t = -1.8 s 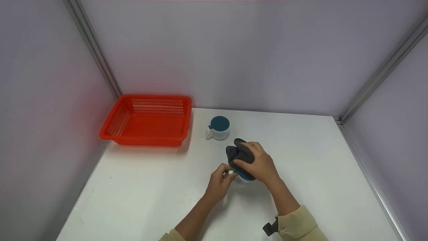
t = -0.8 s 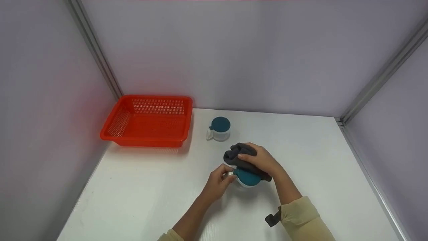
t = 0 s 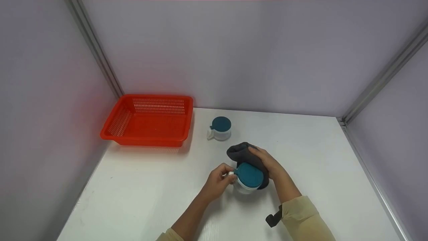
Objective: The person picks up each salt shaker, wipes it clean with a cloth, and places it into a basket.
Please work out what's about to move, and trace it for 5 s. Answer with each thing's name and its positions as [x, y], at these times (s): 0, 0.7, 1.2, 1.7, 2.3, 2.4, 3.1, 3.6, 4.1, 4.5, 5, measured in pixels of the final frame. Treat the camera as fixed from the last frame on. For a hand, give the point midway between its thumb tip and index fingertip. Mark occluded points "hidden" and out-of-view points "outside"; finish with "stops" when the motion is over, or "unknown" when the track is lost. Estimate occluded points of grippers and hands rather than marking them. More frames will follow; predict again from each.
white salt shaker with teal lid: [248, 178] [247, 176] [245, 173] [243, 167] [241, 165] [241, 165] [239, 164] [237, 162] [235, 160] stops
dark gray cloth: [247, 157] [243, 155] [249, 154] [256, 156] [258, 158] [257, 159] [256, 164] [254, 169] [252, 174] stops
left hand: [235, 174] [233, 172] [231, 169] [229, 166] [228, 165] [228, 165] [225, 165] [224, 164] [222, 163] stops
right hand: [246, 148] [246, 151] [251, 150] [258, 149] [262, 151] [262, 152] [261, 155] [261, 157] [258, 162] [257, 163] [257, 165]

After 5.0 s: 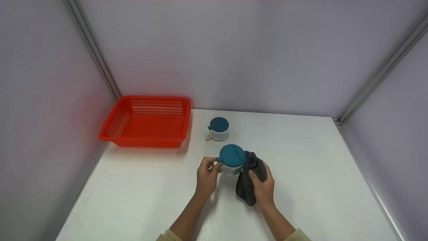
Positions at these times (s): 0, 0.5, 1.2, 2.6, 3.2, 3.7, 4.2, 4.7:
white salt shaker with teal lid: [231, 159] [231, 158] [229, 158] [215, 149] [187, 132] [175, 126] [169, 127] [168, 123]
dark gray cloth: [249, 175] [248, 176] [247, 178] [252, 178] [257, 179] [258, 181] stops
left hand: [219, 162] [218, 162] [217, 161] [202, 154] [175, 138] [162, 131] [157, 129] [156, 123]
right hand: [254, 165] [253, 166] [251, 167] [255, 166] [260, 167] [262, 168] stops

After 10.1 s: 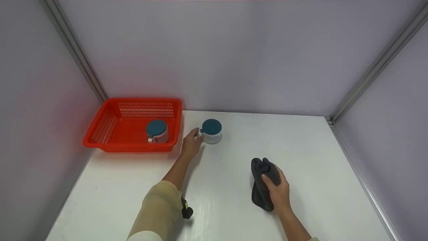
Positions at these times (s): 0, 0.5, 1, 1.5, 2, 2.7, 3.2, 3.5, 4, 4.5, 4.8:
white salt shaker with teal lid: [211, 131] [211, 132] [209, 135] [208, 139] [209, 144] [211, 152] [219, 155] [225, 160] [232, 163] [235, 167] [235, 167]
dark gray cloth: [262, 183] [264, 180] [264, 181] [263, 181] [265, 180] [265, 180] [261, 176] [253, 172] [249, 171] stops
left hand: [200, 132] [203, 134] [201, 138] [200, 143] [198, 146] [199, 154] [206, 158] [214, 162] [220, 167] stops
right hand: [267, 169] [269, 167] [269, 168] [269, 168] [270, 167] [270, 167] [265, 163] [258, 160] [255, 158] stops

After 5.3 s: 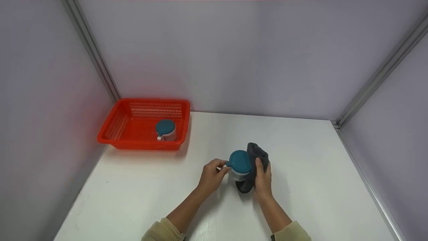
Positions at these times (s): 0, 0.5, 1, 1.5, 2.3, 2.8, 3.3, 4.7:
white salt shaker with teal lid: [240, 165] [241, 166] [244, 168] [243, 168] [243, 167] [242, 167] [241, 163] [232, 149]
dark gray cloth: [255, 166] [256, 168] [259, 167] [259, 167] [258, 166] [257, 164] [258, 159] [236, 171]
left hand: [229, 166] [230, 167] [230, 168] [230, 168] [230, 168] [228, 166] [228, 164] [222, 158]
right hand: [261, 156] [261, 155] [263, 156] [261, 156] [261, 155] [257, 151] [264, 153] [233, 172]

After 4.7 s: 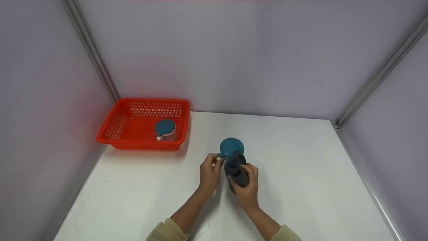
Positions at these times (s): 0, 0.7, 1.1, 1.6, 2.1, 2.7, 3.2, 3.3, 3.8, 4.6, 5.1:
white salt shaker with teal lid: [231, 149] [230, 148] [228, 148] [229, 149] [230, 150] [229, 150] [228, 151] [229, 151] [230, 154] [235, 156] [238, 162]
dark gray cloth: [236, 171] [231, 172] [231, 173] [237, 170] [241, 171] [242, 171] [243, 170] [245, 170] [250, 166] [256, 159] [266, 146]
left hand: [222, 157] [220, 156] [218, 156] [219, 157] [221, 158] [220, 158] [220, 158] [220, 159] [221, 160] [225, 164] [227, 165]
right hand: [233, 172] [229, 175] [229, 175] [236, 170] [241, 166] [244, 164] [247, 163] [248, 162] [255, 157] [262, 148] [269, 142]

